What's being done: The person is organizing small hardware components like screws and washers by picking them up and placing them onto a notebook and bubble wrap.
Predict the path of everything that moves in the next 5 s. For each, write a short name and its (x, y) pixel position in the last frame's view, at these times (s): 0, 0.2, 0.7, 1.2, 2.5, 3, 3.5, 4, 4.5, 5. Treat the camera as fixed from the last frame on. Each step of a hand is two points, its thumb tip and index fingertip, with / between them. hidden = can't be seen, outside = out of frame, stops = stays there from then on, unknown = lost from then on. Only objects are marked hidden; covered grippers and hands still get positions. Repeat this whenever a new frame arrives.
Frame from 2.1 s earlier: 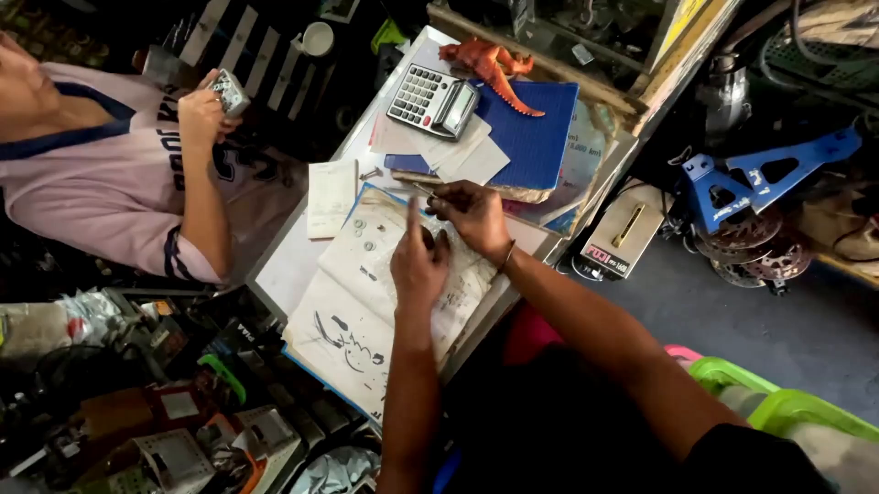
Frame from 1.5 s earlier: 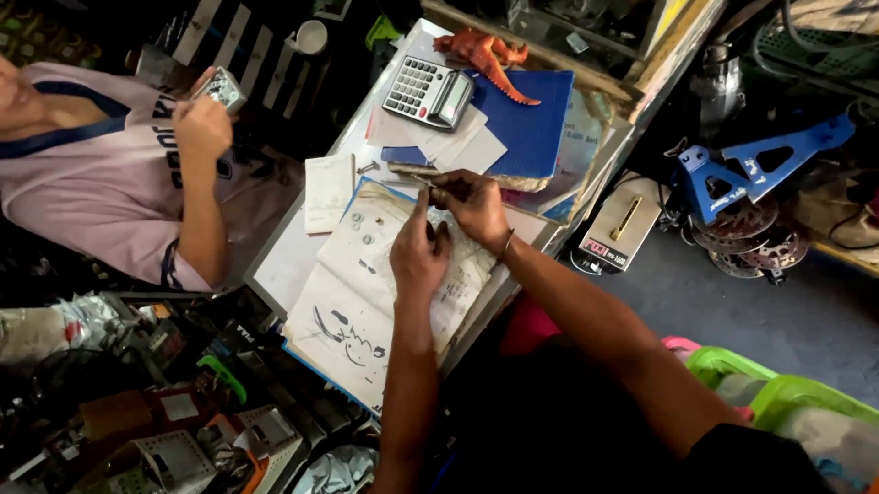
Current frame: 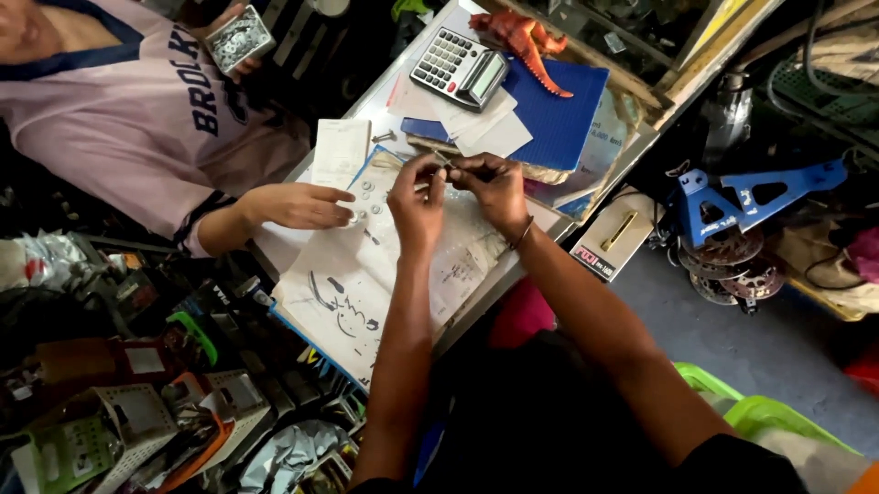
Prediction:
dark metal bolt: (444, 161) (441, 161) (444, 162) (444, 162) (445, 165) (446, 165) (445, 164) (445, 180) stops
left hand: (440, 170)/(431, 155) (442, 172)/(432, 159) (445, 173)/(435, 159) (443, 173)/(432, 160) (444, 175)/(435, 162) (444, 175)/(436, 161) (444, 173)/(435, 160) (428, 169)/(429, 157) (433, 172)/(429, 165) (440, 182)/(437, 174)

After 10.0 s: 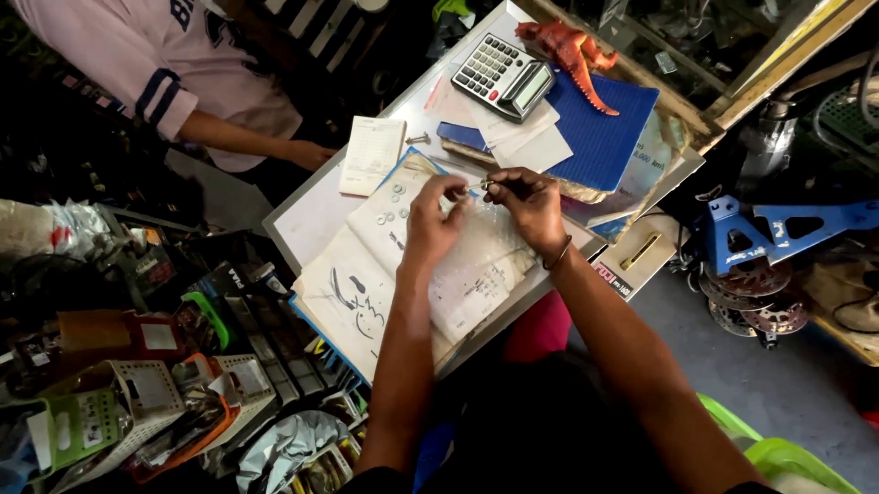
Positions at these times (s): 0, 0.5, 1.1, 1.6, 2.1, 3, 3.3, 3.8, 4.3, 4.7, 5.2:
left hand: (474, 200)/(468, 185) (475, 195)/(464, 182) (482, 209)/(464, 171) (477, 202)/(460, 175) (476, 200)/(461, 177) (470, 195)/(469, 188) (468, 192)/(466, 175) (474, 204)/(461, 161) (486, 204)/(469, 186) (477, 203)/(465, 194) (468, 199)/(462, 190)

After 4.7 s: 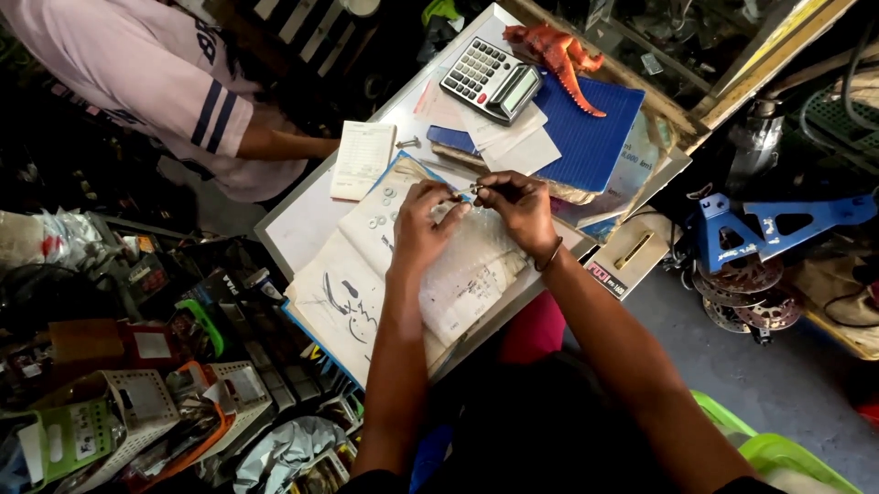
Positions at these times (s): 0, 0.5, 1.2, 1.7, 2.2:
left hand: (467, 206)/(455, 197) (458, 202)/(452, 193) (461, 200)/(453, 190) (467, 206)/(454, 178) (470, 208)/(458, 191)

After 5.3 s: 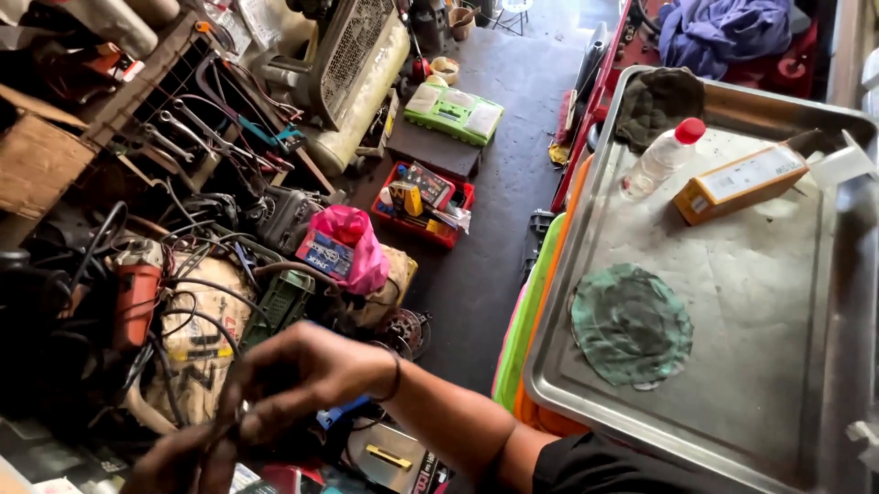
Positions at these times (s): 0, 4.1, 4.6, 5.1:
dark metal bolt: (233, 417) hidden outside outside
left hand: (233, 435)/(232, 422) outside outside outside
right hand: (257, 432)/(228, 417) (344, 472)/(333, 468) outside outside

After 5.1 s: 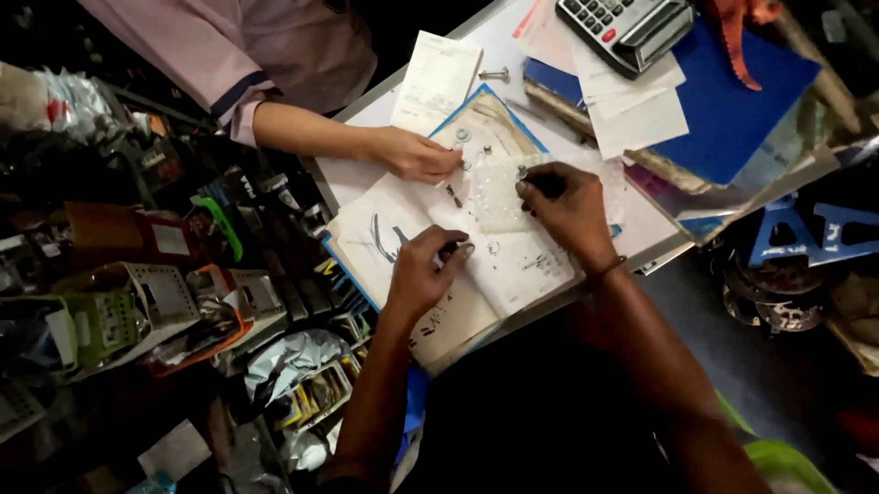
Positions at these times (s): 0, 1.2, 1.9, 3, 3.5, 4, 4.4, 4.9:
dark metal bolt: (522, 173) (523, 171) (554, 181) (514, 178) (496, 184) stops
brass-colored bolt: hidden (466, 150) (563, 178) (476, 161) (478, 161) (533, 166) (564, 172) (621, 75)
left hand: (469, 249)/(469, 238) (454, 150)/(457, 137) (554, 167)/(569, 157) (471, 146)/(478, 138) (478, 168)/(475, 141) (530, 182)/(546, 146) (479, 151)/(482, 145) (516, 156)/(519, 148)
right hand: (520, 186)/(523, 174) (527, 185)/(527, 174) (568, 183)/(562, 170) (528, 190)/(525, 179) (512, 187)/(512, 175) (542, 172)/(540, 157) (568, 184)/(573, 167) (619, 84)/(631, 70)

